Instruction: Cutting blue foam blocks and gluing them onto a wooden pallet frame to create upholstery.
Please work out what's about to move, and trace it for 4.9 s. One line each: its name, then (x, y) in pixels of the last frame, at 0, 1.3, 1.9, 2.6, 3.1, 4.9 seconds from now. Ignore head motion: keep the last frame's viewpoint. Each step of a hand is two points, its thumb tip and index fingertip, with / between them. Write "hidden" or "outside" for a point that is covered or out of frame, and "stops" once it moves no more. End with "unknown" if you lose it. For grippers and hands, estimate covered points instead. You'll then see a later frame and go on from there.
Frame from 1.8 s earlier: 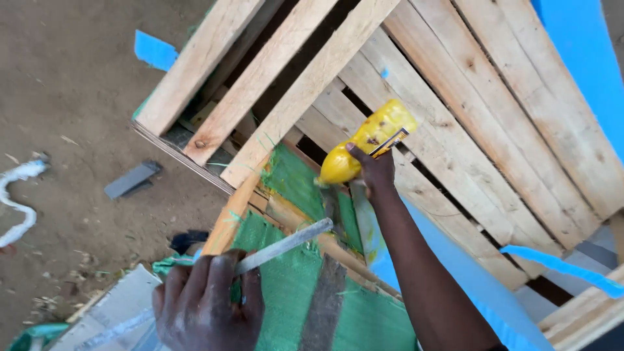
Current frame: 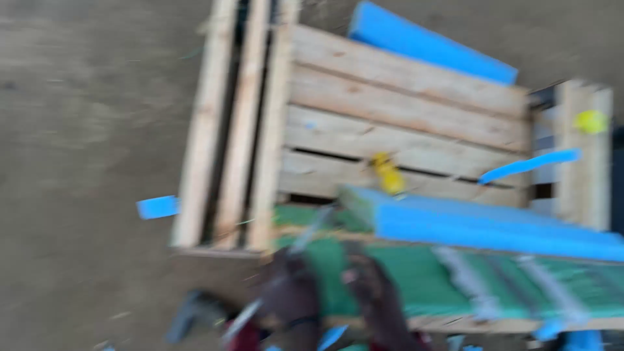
metal hacksaw blade: (281, 271) outside outside outside outside hidden
long blue foam slab: (429, 47) (429, 47) (429, 47) (429, 47) (429, 47) (511, 1)
left hand: (291, 261)/(291, 259) outside outside outside outside outside
right hand: (345, 276)/(345, 260) (244, 211)/(269, 194) outside outside outside unknown

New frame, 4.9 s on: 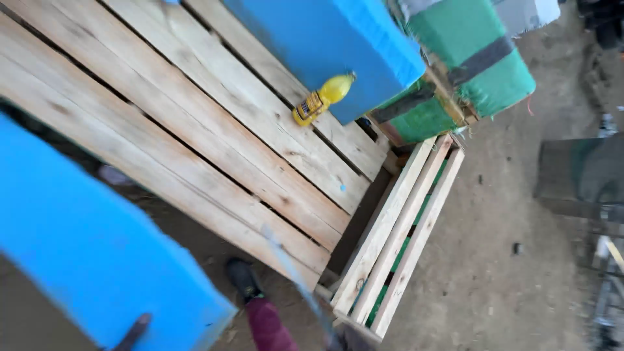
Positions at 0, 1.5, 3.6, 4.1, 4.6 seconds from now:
long blue foam slab: (93, 258) (474, 325) (559, 283) (595, 214) (602, 157)
left hand: (153, 309)/(137, 315) outside outside outside outside

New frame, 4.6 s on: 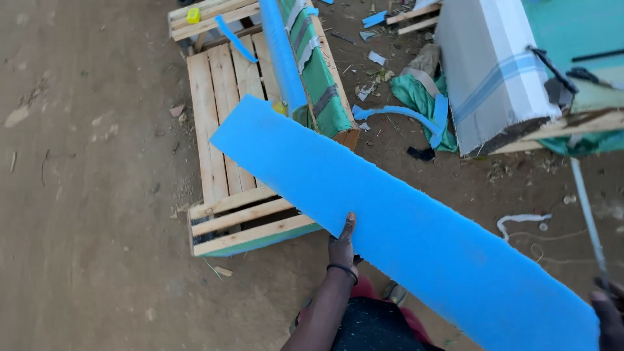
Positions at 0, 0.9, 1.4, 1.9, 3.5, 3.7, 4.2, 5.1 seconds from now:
metal hacksaw blade: (591, 229) (456, 5) outside outside (296, 28) (300, 41) (311, 55) (299, 134)
long blue foam slab: (400, 232) (273, 181) (274, 155) (277, 125) (340, 116) (336, 117) (329, 123) (319, 134)
left hand: (353, 209)/(345, 216) (263, 199)/(263, 204) unknown
right hand: (592, 276)/(593, 260) (482, 20)/(490, 22) outside outside (304, 9)/(307, 10) (307, 22)/(310, 23) (317, 36)/(317, 35) (305, 117)/(305, 124)

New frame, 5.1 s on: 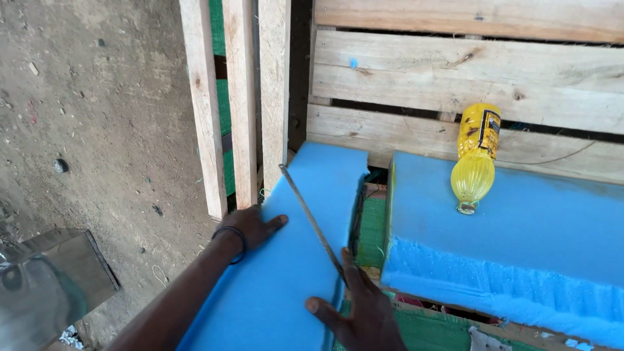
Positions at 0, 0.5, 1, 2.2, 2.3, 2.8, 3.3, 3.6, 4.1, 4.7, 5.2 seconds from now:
metal hacksaw blade: (316, 229) (311, 217) (315, 210) (280, 238) (248, 241) (290, 257) (350, 277) (325, 267) (335, 277) (481, 325) outside
long blue foam slab: (288, 268) (276, 263) (287, 255) (260, 317) (256, 321) (256, 335) (257, 337) outside outside outside outside
left hand: (289, 216)/(263, 220) (294, 199)/(266, 207) (302, 193)/(271, 204) (297, 284)/(225, 242) (296, 285)/(224, 243) (300, 286)/(227, 245) (297, 287)/(231, 244) (293, 290)/(233, 244) (290, 293)/(233, 247) outside/(165, 325) outside
right hand: (310, 294)/(345, 245) (294, 278)/(329, 238) (294, 274)/(330, 238) (330, 240)/(305, 228) (300, 240)/(274, 233) (340, 257)/(313, 251) (393, 289)/(361, 280) (364, 291)/(336, 280) (385, 297)/(347, 285) outside outside

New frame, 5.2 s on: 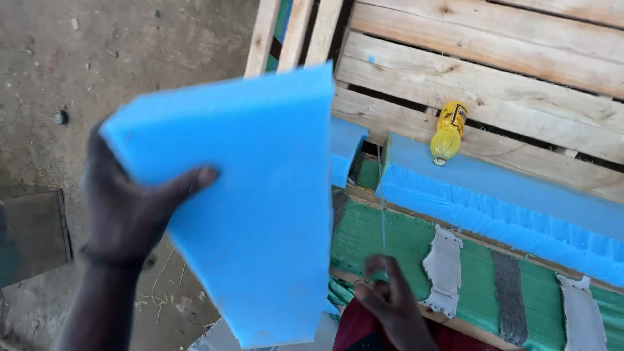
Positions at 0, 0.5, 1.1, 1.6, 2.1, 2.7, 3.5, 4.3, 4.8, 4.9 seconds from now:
metal hacksaw blade: (382, 210) (350, 216) outside (586, 342) outside outside (514, 294) (499, 298) outside outside
long blue foam slab: (249, 200) (275, 236) (388, 231) (445, 300) (573, 321) (484, 279) (477, 315) (460, 317) (450, 279) (449, 277)
left hand: (212, 170)/(134, 118) (241, 244)/(225, 204) (299, 195)/(310, 205) (383, 283)/(376, 216) (493, 350)/(463, 248) (403, 299)/(384, 259) (295, 256)/(292, 249) (335, 287)/(298, 261) (399, 292)/(424, 258) (400, 285)/(423, 255)
right hand: (360, 285)/(365, 266) (327, 274)/(333, 260) outside outside outside outside outside/(548, 338) outside/(523, 344) outside outside

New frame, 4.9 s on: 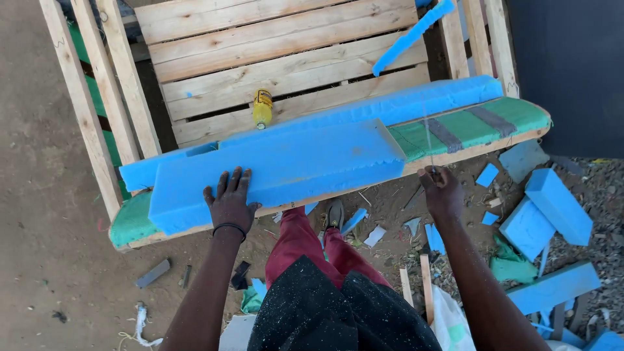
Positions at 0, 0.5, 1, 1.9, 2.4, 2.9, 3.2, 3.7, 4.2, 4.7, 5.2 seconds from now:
metal hacksaw blade: (428, 137) (402, 119) (325, 158) (288, 122) (288, 134) (293, 126) (330, 128) (390, 136) (406, 110) (320, 116) (327, 130)
long blue foam slab: (278, 175) (328, 164) (327, 162) (324, 161) (332, 160) (330, 161) (317, 168) (320, 163) (350, 149) (315, 157) (320, 153)
left hand: (257, 203)/(249, 171) (314, 207)/(312, 177) (316, 208)/(298, 155) (300, 198)/(297, 154) (308, 182)/(295, 157) (320, 208)/(295, 159) (309, 208)/(294, 159) (293, 166)/(258, 129) (305, 156)/(289, 157) (306, 176)/(277, 182) (272, 40)/(257, 59)
right hand: (424, 169)/(429, 170) (417, 177)/(412, 165) (350, 197)/(344, 178) (308, 155)/(302, 136) (306, 167)/(301, 146) (318, 166)/(312, 141) (348, 171)/(344, 154) (388, 191)/(385, 187) (371, 159)/(387, 160) (332, 159)/(345, 150) (338, 171)/(349, 168)

